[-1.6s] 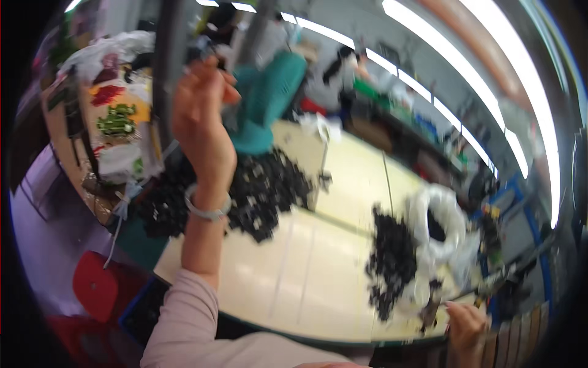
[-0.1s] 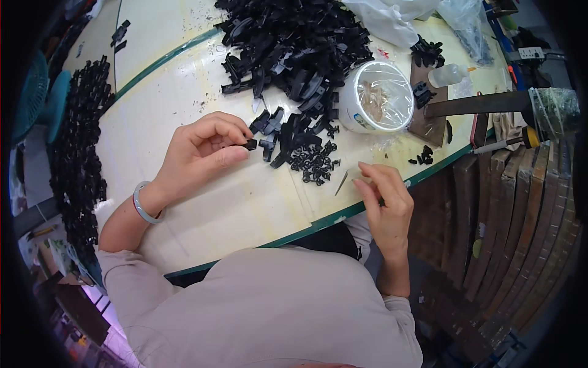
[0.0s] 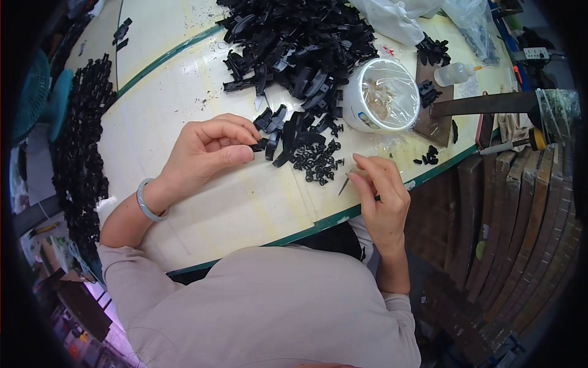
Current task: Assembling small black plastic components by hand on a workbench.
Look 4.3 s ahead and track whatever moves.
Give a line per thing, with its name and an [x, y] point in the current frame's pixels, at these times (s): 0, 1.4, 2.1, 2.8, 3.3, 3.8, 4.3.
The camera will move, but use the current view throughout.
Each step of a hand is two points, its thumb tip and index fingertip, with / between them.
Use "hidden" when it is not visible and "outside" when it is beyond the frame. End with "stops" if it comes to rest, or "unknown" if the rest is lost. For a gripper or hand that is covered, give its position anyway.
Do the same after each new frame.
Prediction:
black plastic clip: [258, 145] [250, 160] [258, 160] [252, 149] [254, 150] [251, 152] [168, 128]
small black plastic wheel: hidden [394, 123] [395, 104] [283, 140] [267, 138] hidden hidden
left hand: [246, 157]/[251, 148] [250, 167]/[260, 149] [252, 165]/[264, 159] [250, 151]/[272, 144] [252, 151]/[269, 146] [253, 154]/[262, 151] [163, 126]/[162, 124]
right hand: [352, 176]/[357, 160] [398, 141]/[402, 126] [406, 123]/[401, 102] [289, 151]/[288, 135] [278, 144]/[272, 133] [276, 148]/[263, 134] [346, 173]/[345, 158]

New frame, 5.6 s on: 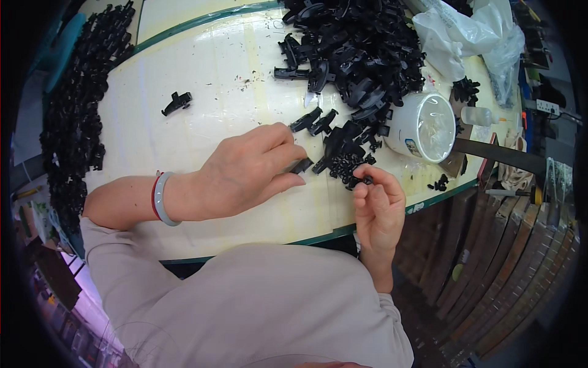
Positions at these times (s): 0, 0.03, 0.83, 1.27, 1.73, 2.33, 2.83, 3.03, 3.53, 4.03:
black plastic clip: [300, 167] [300, 168] [314, 175] [305, 169] [308, 166] [317, 166] [314, 168] [312, 165] [202, 123] [202, 123]
small black plastic wheel: [367, 180] [366, 180] [371, 176] [443, 152] [440, 148] [337, 160] hidden hidden hidden hidden
left hand: [295, 184]/[301, 158] [294, 185]/[301, 159] [302, 182]/[312, 169] [296, 174]/[308, 162] [301, 166]/[313, 155] [307, 165]/[316, 156] [306, 168]/[314, 160] [300, 164]/[308, 155] [185, 123]/[191, 101] [322, 187]/[322, 170]
right hand: [376, 188]/[371, 173] [373, 187]/[369, 171] [380, 184]/[374, 167] [440, 160]/[453, 152] [435, 155]/[444, 143] [338, 166]/[340, 152] [326, 167]/[330, 154] [318, 166]/[324, 149] [348, 191]/[354, 180] [375, 184]/[380, 179]

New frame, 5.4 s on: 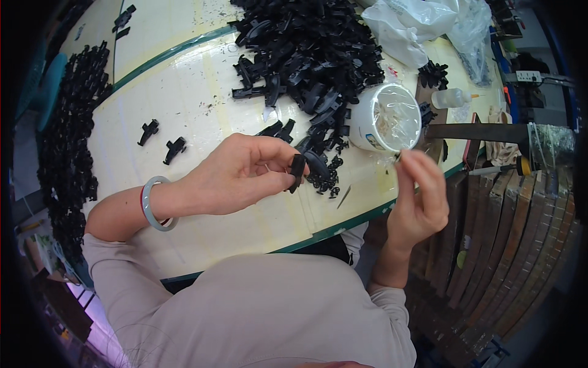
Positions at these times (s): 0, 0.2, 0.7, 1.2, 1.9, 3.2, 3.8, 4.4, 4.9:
black plastic clip: [297, 172] [294, 163] [298, 171] [312, 165] [305, 189] [276, 175] hidden hidden [182, 168]
black plastic clip: [270, 130] [270, 130] [270, 130] [270, 130] [270, 130] [270, 130] [270, 130] [268, 131] [296, 169]
small black plastic wheel: [398, 156] [398, 123] [363, 169] [331, 178] [325, 180] hidden hidden hidden hidden
left hand: [286, 183]/[306, 170] [285, 170]/[311, 151] [296, 164]/[316, 149] [300, 178]/[315, 155] [299, 185]/[314, 156] [264, 173]/[276, 152] [259, 141]/[262, 116] [260, 135]/[269, 127] [287, 176]/[295, 164]
right hand: [394, 163]/[402, 153] [405, 134]/[409, 122] [362, 172]/[372, 160] [327, 185]/[332, 173] [324, 186]/[332, 176] [340, 174]/[353, 154] [332, 198]/[332, 192] [354, 196]/[357, 181] [358, 192]/[359, 176]

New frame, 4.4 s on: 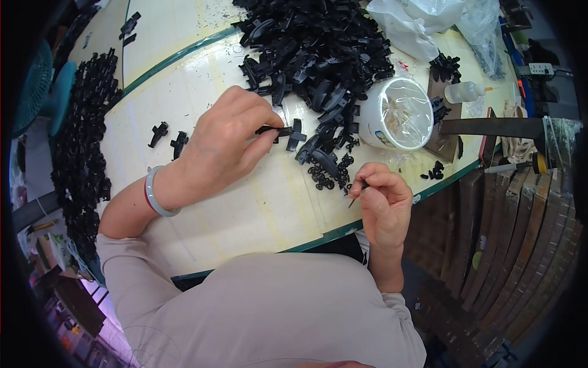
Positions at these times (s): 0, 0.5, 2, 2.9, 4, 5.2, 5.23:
black plastic clip: [274, 131] [303, 169] [304, 165] [303, 180] hidden hidden hidden
black plastic clip: [296, 135] [296, 135] [296, 135] [296, 135] [296, 135] [305, 155] [307, 154]
small black plastic wheel: [364, 185] [366, 182] [407, 136] [318, 169] hidden hidden hidden
left hand: [266, 135]/[274, 126] [294, 176]/[301, 164] [299, 169]/[318, 150] [302, 180]/[317, 174] [273, 145]/[294, 131] [294, 161]/[310, 146] [295, 162]/[311, 145]
right hand: [364, 195]/[367, 180] [368, 191]/[369, 174] [404, 146]/[411, 134] [324, 182]/[321, 171] [334, 196]/[328, 190] [391, 184]/[389, 165] [393, 183]/[390, 165]

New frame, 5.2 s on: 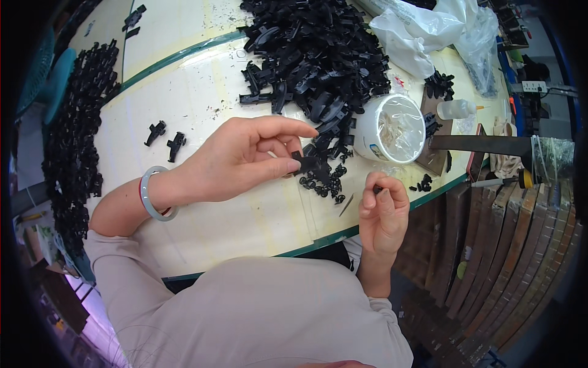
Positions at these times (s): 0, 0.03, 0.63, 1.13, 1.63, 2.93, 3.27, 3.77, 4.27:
black plastic clip: [301, 163] [303, 162] [298, 164] [301, 168] [307, 176] [304, 182] [300, 182] hidden hidden
small black plastic wheel: [378, 190] [378, 190] [377, 184] [404, 139] [399, 161] [326, 170] hidden hidden hidden
left hand: [291, 169]/[307, 154] [291, 169]/[308, 153] [288, 170]/[304, 157] [295, 177]/[307, 165] [301, 179]/[317, 167] [305, 173]/[318, 167] [303, 174]/[315, 165] [179, 159]/[183, 147] [249, 105]/[248, 91]
right hand: [382, 194]/[380, 177] [383, 194]/[381, 177] [380, 193]/[381, 174] [406, 148]/[411, 137] [394, 167]/[406, 154] [324, 179]/[330, 166] [320, 176]/[327, 163] [311, 194]/[313, 180] [325, 186]/[331, 175]

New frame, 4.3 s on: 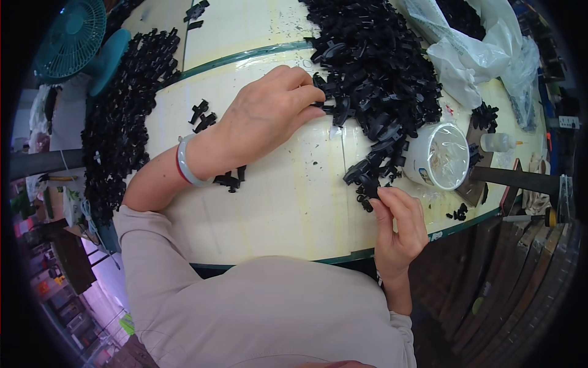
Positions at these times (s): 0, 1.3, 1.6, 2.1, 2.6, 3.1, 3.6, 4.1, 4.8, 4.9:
black plastic clip: [323, 108] [351, 178] [343, 181] [347, 176] [356, 183] [357, 191] [356, 192] [367, 190] [363, 193] [360, 195]
small black plastic wheel: hidden [383, 203] [391, 204] [448, 164] [445, 177] [451, 178] [448, 156] [405, 188] [372, 183] hidden
left hand: [313, 112]/[314, 99] [343, 179]/[348, 176] [342, 189]/[352, 183] [342, 181]/[351, 170] [349, 182]/[361, 175] [349, 190]/[361, 183] [350, 192]/[361, 186] [355, 189]/[368, 185] [354, 192]/[364, 187] [353, 193]/[363, 188]
right hand: [372, 201]/[380, 190] [387, 211]/[387, 198] [390, 212]/[393, 200] [448, 177]/[457, 165] [439, 182]/[449, 173] [443, 183]/[454, 177] [450, 165]/[455, 154] [397, 192]/[409, 185] [372, 195]/[375, 183] [370, 197]/[373, 185]

